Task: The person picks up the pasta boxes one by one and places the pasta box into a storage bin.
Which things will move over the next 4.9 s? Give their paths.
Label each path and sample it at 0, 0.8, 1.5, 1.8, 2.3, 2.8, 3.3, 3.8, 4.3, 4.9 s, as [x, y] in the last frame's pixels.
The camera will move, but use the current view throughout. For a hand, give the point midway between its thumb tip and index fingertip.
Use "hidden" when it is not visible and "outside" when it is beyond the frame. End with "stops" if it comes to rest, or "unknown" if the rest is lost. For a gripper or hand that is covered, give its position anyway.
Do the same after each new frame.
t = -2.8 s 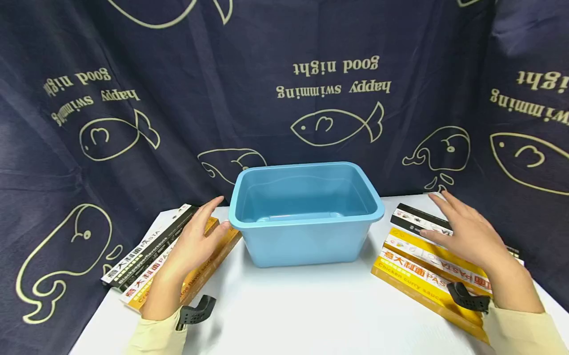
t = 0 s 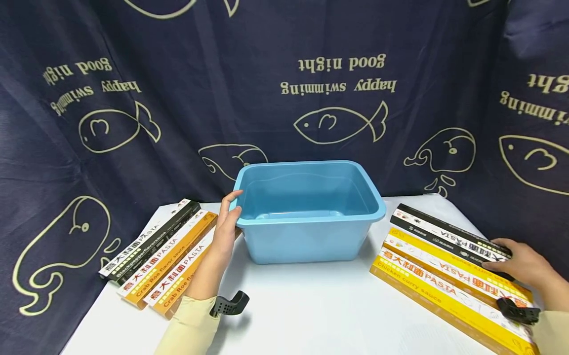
black pasta box: [449, 235] [449, 233] [456, 224] [454, 221] [456, 216] [460, 199] [455, 175] [420, 170] [389, 172] [352, 176]
right hand: [495, 256] [498, 251] [507, 222] [507, 216] [509, 212] [524, 198] [521, 175] [482, 167] [447, 165] [408, 161]

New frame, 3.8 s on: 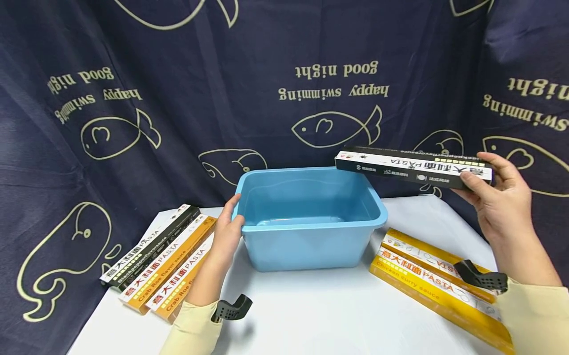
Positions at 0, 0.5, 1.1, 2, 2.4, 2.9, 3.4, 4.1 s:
black pasta box: [413, 167] [384, 169] [351, 173] [321, 178] [308, 184] [297, 195] [294, 200] [300, 199]
right hand: [471, 165] [439, 164] [402, 161] [359, 156] [343, 161] [328, 168] [324, 174] [334, 170]

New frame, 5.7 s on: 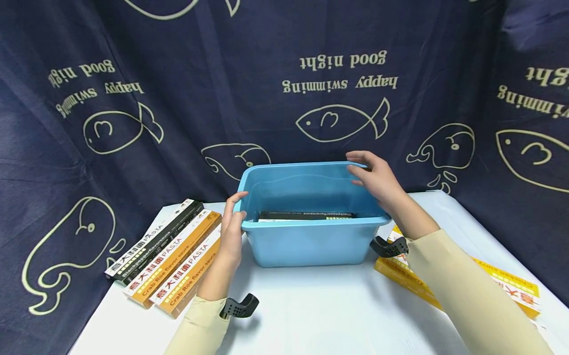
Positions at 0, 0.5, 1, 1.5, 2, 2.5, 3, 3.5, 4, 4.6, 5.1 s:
yellow pasta box: [491, 273] [491, 273] [491, 273] [491, 273] [491, 273] [491, 273] [491, 273] [491, 273] [491, 273] [491, 273] [455, 259]
right hand: [350, 160] [362, 163] [379, 171] [391, 182] [403, 194] [414, 208] [426, 225] [442, 235] [454, 247] [465, 265] [474, 274]

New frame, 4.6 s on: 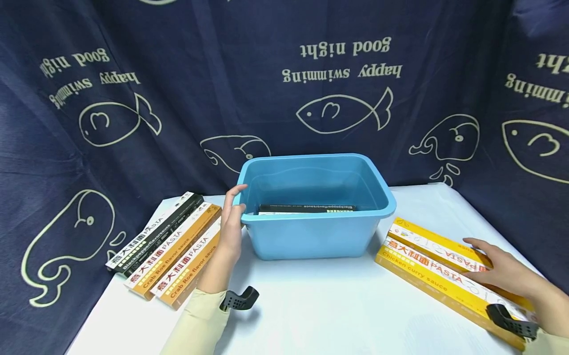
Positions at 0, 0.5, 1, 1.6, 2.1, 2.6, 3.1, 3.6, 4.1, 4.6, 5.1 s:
yellow pasta box: [457, 253] [457, 254] [459, 252] [460, 248] [461, 242] [461, 235] [460, 227] [463, 216] [471, 199] [479, 177] [448, 172]
right hand: [466, 258] [475, 267] [483, 265] [492, 261] [509, 249] [515, 233] [517, 220] [520, 201] [539, 187] [555, 172] unknown

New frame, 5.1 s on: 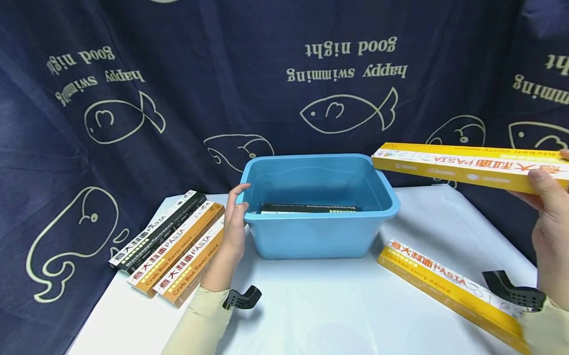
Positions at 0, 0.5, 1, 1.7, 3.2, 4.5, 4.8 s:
yellow pasta box: [453, 174] [421, 168] [379, 176] [348, 185] [320, 200] [314, 205] [318, 209]

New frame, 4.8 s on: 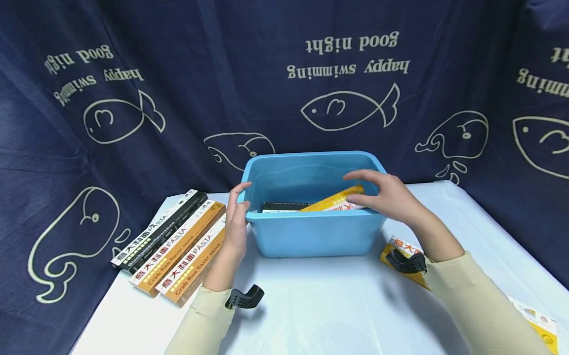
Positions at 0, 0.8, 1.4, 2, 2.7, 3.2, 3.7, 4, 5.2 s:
yellow pasta box: [404, 253] [404, 253] [404, 253] [404, 253] [404, 253] [404, 253] [404, 253] [452, 286] [458, 274]
right hand: [347, 189] [359, 173] [372, 169] [392, 180] [404, 209] [402, 232] [399, 249] [400, 257] [414, 234]

